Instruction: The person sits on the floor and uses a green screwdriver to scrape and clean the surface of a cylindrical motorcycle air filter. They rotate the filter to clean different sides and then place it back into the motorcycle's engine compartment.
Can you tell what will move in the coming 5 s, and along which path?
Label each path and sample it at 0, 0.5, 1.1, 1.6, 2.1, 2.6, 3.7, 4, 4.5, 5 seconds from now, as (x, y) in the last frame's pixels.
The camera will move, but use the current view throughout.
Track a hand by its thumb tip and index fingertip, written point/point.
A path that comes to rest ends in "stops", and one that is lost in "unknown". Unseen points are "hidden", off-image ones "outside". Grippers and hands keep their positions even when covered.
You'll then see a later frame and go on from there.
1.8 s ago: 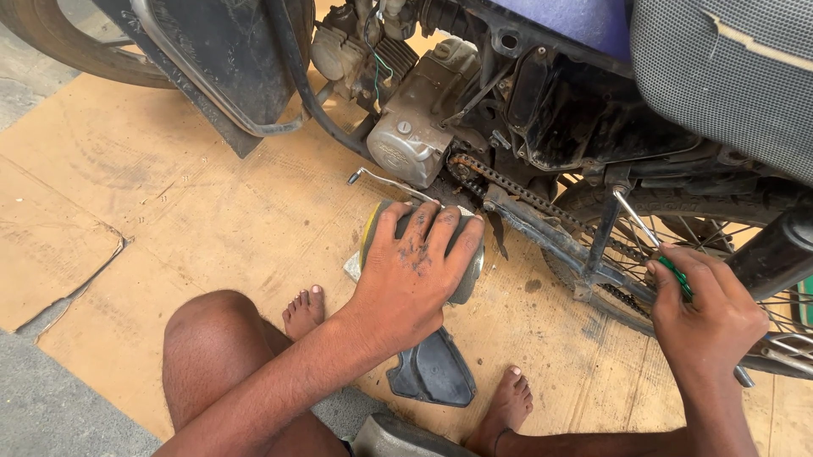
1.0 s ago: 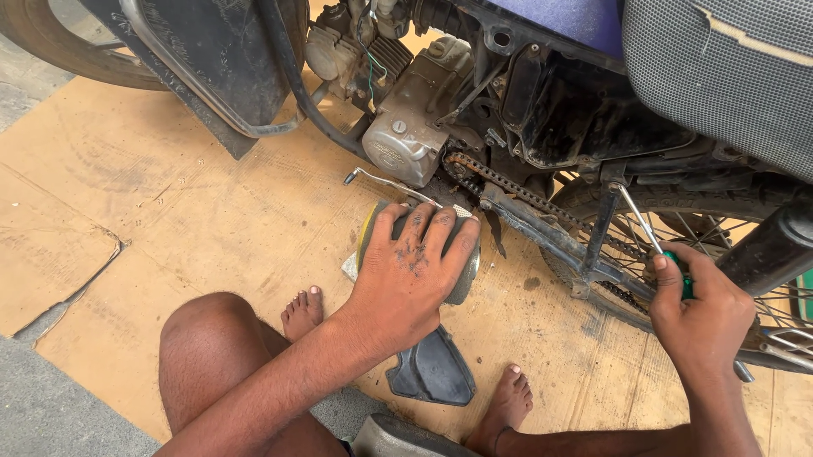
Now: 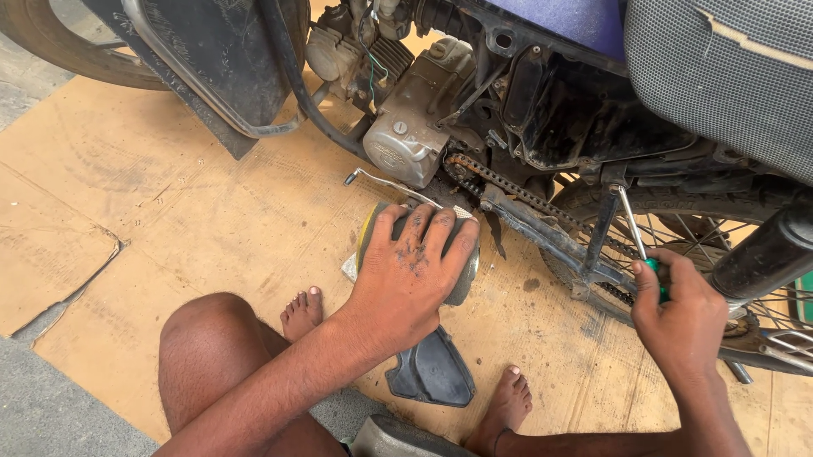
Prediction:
green-handled screwdriver: (642, 249) (623, 246) (614, 243) (620, 247) (611, 257) (649, 258) (669, 255) (689, 254) (671, 253) (660, 252)
right hand: (641, 262)/(653, 258) (612, 267)/(635, 263) (593, 262)/(622, 259) (600, 264)/(626, 266) (602, 280)/(619, 277) (643, 278)/(667, 266) (677, 275)/(696, 273) (692, 276)/(713, 281) (676, 278)/(687, 277) (656, 254)/(652, 253)

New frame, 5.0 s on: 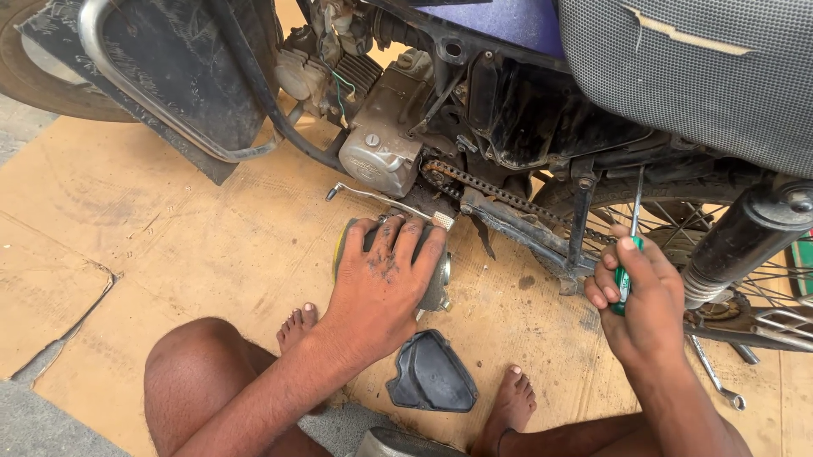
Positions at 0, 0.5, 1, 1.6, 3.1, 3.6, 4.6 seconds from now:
green-handled screwdriver: (631, 239) (635, 233) (640, 230) (641, 231) (620, 226) (618, 218) (612, 224)
grey cylindrical air filter with yellow rims: (390, 263) (394, 263) (393, 262) (397, 262) (531, 145) (547, 119) (539, 106)
left hand: (403, 290)/(435, 224) (401, 287)/(439, 224) (408, 287)/(438, 224) (410, 285)/(442, 224) (562, 193)/(608, 158) (586, 181)/(619, 159) (551, 139)/(579, 99)
right hand: (627, 241)/(625, 241) (624, 224)/(616, 229) (617, 231)/(619, 228) (615, 230)/(618, 228) (597, 243)/(601, 235) (594, 228)/(590, 222) (586, 234)/(587, 230)

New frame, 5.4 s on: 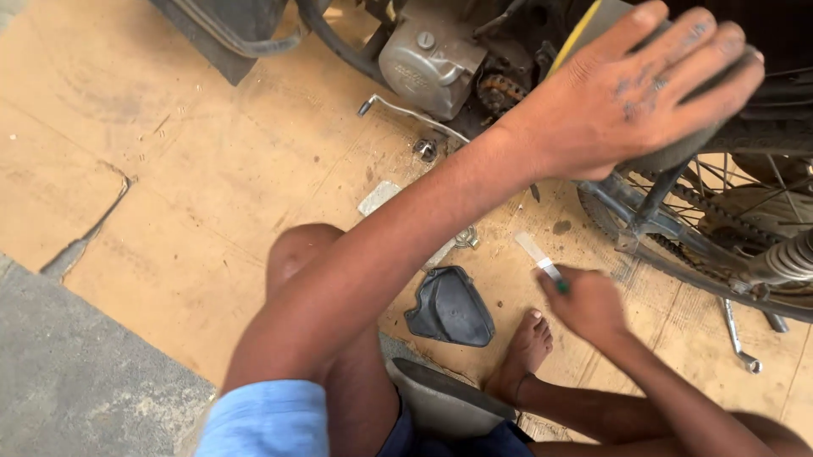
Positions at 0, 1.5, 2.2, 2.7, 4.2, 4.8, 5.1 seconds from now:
green-handled screwdriver: (546, 265) (589, 286) (728, 236) (715, 239) (696, 186) (709, 153) (712, 151)
grey cylindrical air filter with yellow rims: (642, 83) (579, 89) (634, 118) (657, 134) (655, 89) (670, 57) (675, 56)
round brass-coloured filter end cap: (464, 237) (558, 287) (715, 176) (709, 181) (724, 127) (729, 114) (731, 107)
left hand: (680, 92)/(752, 59) (608, 73)/(534, 16) (614, 80)/(563, 91) (629, 104)/(584, 107) (631, 96)/(574, 83) (661, 83)/(573, 58) (673, 96)/(568, 60)
right hand: (536, 276)/(548, 288) (584, 302)/(595, 294) (731, 225)/(718, 196) (705, 231)/(713, 187) (645, 174)/(709, 116) (675, 133)/(723, 84) (685, 132)/(733, 83)

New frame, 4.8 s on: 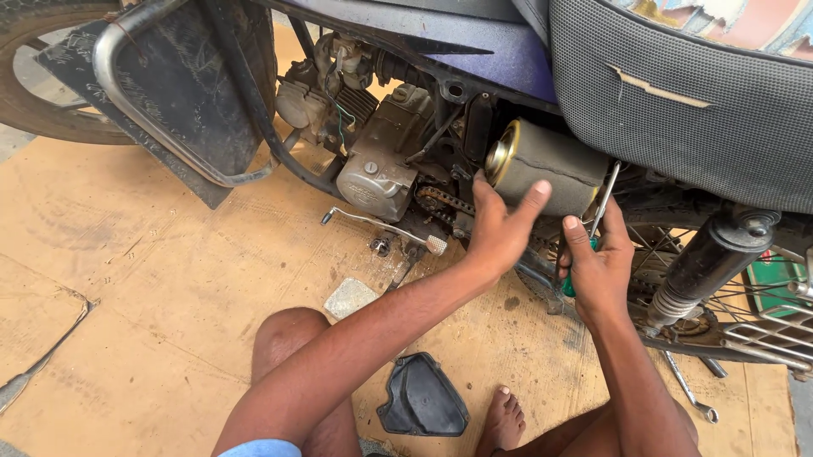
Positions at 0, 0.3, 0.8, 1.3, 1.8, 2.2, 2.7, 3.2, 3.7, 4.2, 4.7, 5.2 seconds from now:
green-handled screwdriver: (592, 232) (594, 231) (597, 235) (607, 253) (608, 253) (617, 257) (617, 234) (639, 229) (612, 198) (601, 190) (612, 193) (617, 191)
grey cylindrical air filter with yellow rims: (549, 170) (554, 169) (550, 164) (557, 146) (562, 138) (555, 136) (544, 146) (542, 143) (543, 140) (545, 138) (550, 139) (552, 137)
round brass-coloured filter end cap: (596, 205) (596, 201) (596, 194) (582, 218) (589, 215) (594, 215) (600, 197) (604, 186) (594, 170) (592, 165) (597, 167) (601, 163)
left hand: (543, 189)/(488, 171) (557, 196)/(486, 172) (540, 162)/(501, 171) (558, 132)/(526, 155) (567, 125)/(537, 150) (548, 120)/(526, 147) (535, 126)/(520, 151) (535, 121)/(511, 153) (534, 122)/(512, 154) (567, 141)/(545, 156) (578, 152)/(551, 160) (590, 165)/(578, 177)
right hand: (565, 221)/(589, 185) (571, 219)/(594, 184) (569, 220)/(591, 195) (576, 247)/(594, 226) (585, 243)/(599, 224) (593, 247)/(602, 223) (587, 230)/(608, 208) (603, 217)/(626, 201) (588, 185)/(602, 172) (586, 181)/(600, 161) (592, 184)/(597, 172) (598, 179)/(599, 163)

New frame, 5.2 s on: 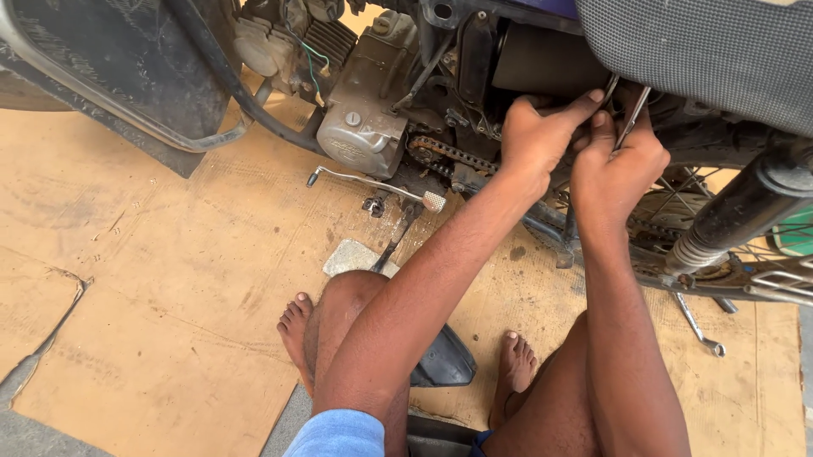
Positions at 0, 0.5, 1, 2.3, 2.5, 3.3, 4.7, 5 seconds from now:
green-handled screwdriver: (628, 127) (618, 127) (621, 124) (629, 133) (628, 132) (622, 143) stops
grey cylindrical air filter with yellow rims: (549, 62) (545, 59) (541, 61) (522, 61) (522, 59) (524, 74) (528, 76) (533, 72)
round brass-coloured filter end cap: (608, 91) (604, 84) (604, 84) hidden hidden (584, 100) stops
left hand: (595, 95)/(580, 111) (610, 92)/(573, 116) (606, 91)/(579, 113) (594, 86)/(574, 95) (599, 87)/(579, 91) (567, 79)/(517, 112) (526, 62)/(528, 71) (525, 80)/(531, 76)
right hand: (605, 113)/(607, 92) (601, 105)/(612, 80) (596, 111)/(596, 103) (602, 111)/(600, 99) (602, 117)/(597, 105) (586, 125)/(611, 97) (582, 112)/(593, 117) (582, 109)/(600, 97)

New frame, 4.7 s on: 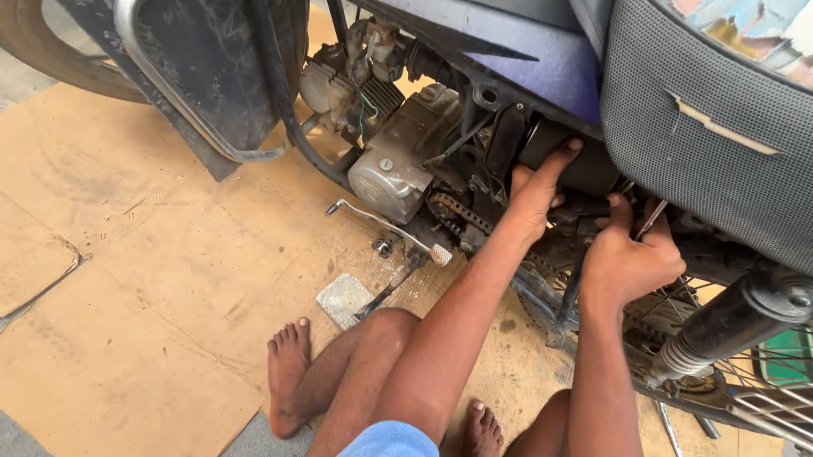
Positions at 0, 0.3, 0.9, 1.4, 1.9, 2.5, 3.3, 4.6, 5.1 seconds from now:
green-handled screwdriver: (647, 226) (650, 226) (636, 221) (635, 225) (640, 225) (635, 225) (651, 272) (628, 257) hidden
grey cylindrical air filter with yellow rims: (572, 159) (575, 157) (568, 158) (568, 156) (571, 156) (572, 158) (574, 165) (589, 169) (586, 164)
round brass-coloured filter end cap: (625, 189) (627, 190) (612, 185) (609, 188) (613, 189) (611, 189) (632, 220) (638, 217) (648, 231)
left hand: (574, 147)/(572, 155) (570, 161)/(571, 160) (570, 142)/(559, 131) (571, 141)/(562, 135) (571, 156)/(568, 142) (573, 140)/(562, 131) (569, 135)/(567, 151) (587, 157)/(559, 165) (595, 147)/(560, 150)
right hand: (617, 199)/(626, 205) (620, 196)/(636, 190) (606, 199)/(620, 187) (610, 207)/(625, 202) (606, 208)/(621, 190) (608, 205)/(627, 202) (620, 249)/(653, 240) (606, 241)/(646, 237) (631, 263)/(664, 261)

